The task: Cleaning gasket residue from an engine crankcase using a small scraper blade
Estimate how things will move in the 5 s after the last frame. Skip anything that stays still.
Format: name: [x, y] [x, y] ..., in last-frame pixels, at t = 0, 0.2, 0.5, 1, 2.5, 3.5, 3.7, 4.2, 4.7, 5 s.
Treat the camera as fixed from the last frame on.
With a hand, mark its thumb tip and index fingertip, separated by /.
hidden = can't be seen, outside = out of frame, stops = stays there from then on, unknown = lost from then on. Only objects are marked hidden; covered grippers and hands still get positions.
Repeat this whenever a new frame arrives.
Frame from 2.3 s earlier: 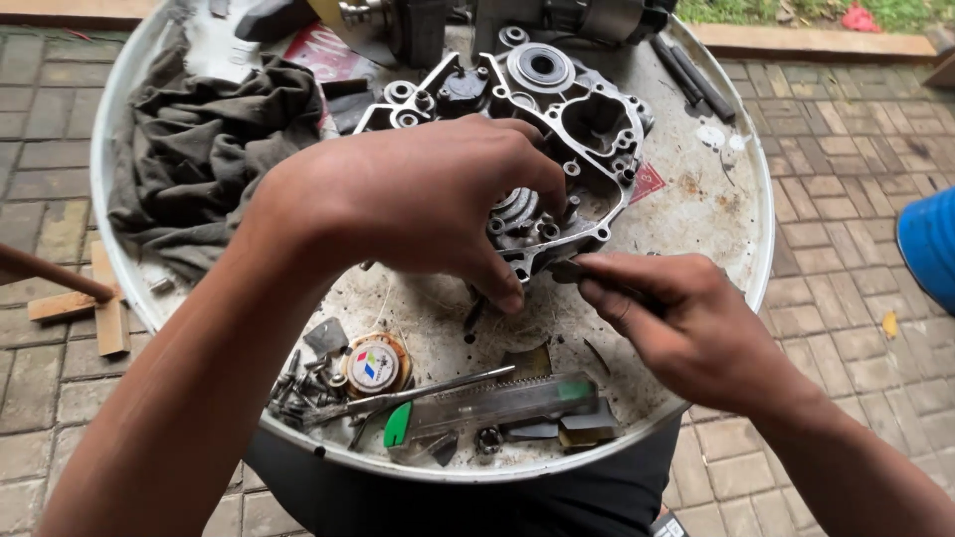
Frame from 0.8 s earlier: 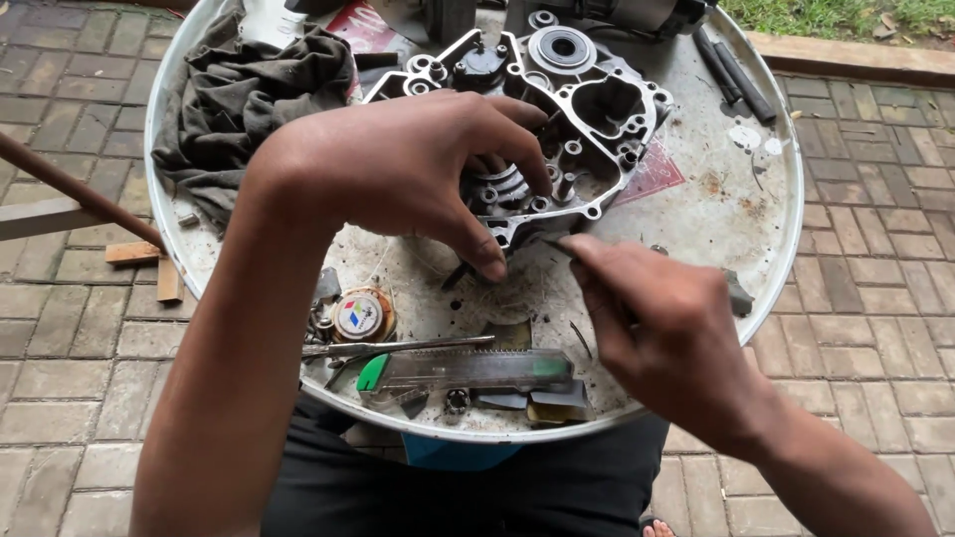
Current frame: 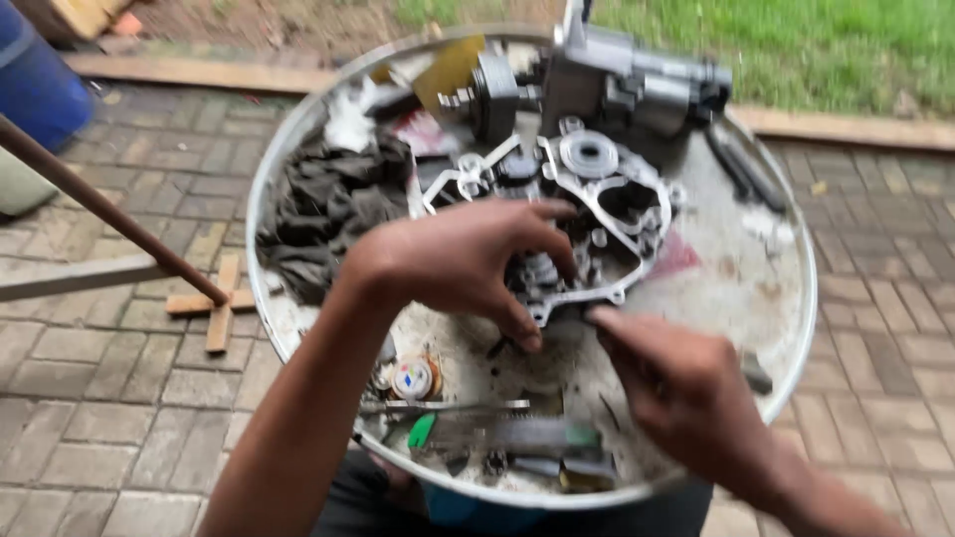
aluminium engine crankcase half: [549, 224] [560, 228] [555, 224] [551, 221] [559, 240] [570, 231] [572, 241] [568, 247] [570, 253] [568, 255]
left hand: [531, 349]/[573, 287] [531, 352]/[575, 289] [526, 351]/[571, 289] [539, 345]/[586, 279] [557, 342]/[573, 292] [606, 303]/[576, 296] [618, 297]/[590, 281] [619, 302]/[593, 288] stops
right hand: [611, 346]/[593, 312] [635, 350]/[592, 311] [598, 347]/[578, 332] [613, 347]/[593, 315] [601, 350]/[588, 323] [623, 343]/[611, 346] [627, 341]/[623, 360] [606, 340]/[621, 362] [619, 343]/[627, 366] [616, 348]/[623, 362]

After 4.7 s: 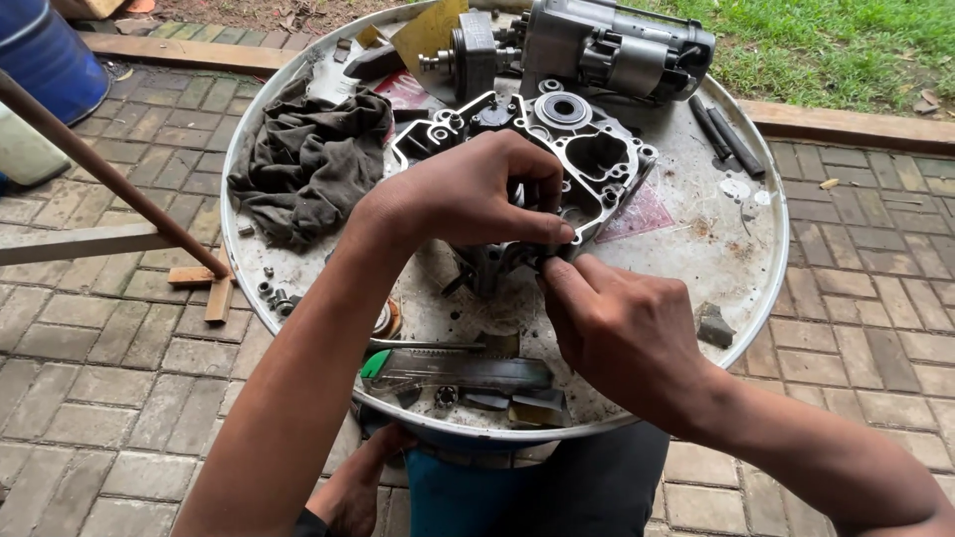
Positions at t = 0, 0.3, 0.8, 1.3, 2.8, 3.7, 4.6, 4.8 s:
aluminium engine crankcase half: [519, 183] [517, 186] [522, 188] [523, 190] [532, 171] [511, 158] [501, 155] [501, 154]
left hand: [568, 236]/[543, 222] [568, 237]/[546, 221] [568, 237]/[540, 223] [567, 235]/[536, 222] [571, 231]/[540, 222] [566, 235]/[520, 204] [491, 272]/[524, 227] [481, 281]/[546, 220]
right hand: [567, 275]/[573, 298] [563, 280]/[569, 294] [539, 293]/[571, 298] [537, 300]/[561, 293] [539, 290]/[566, 280] [535, 290]/[564, 302] [525, 274]/[557, 286] [534, 289]/[568, 288]

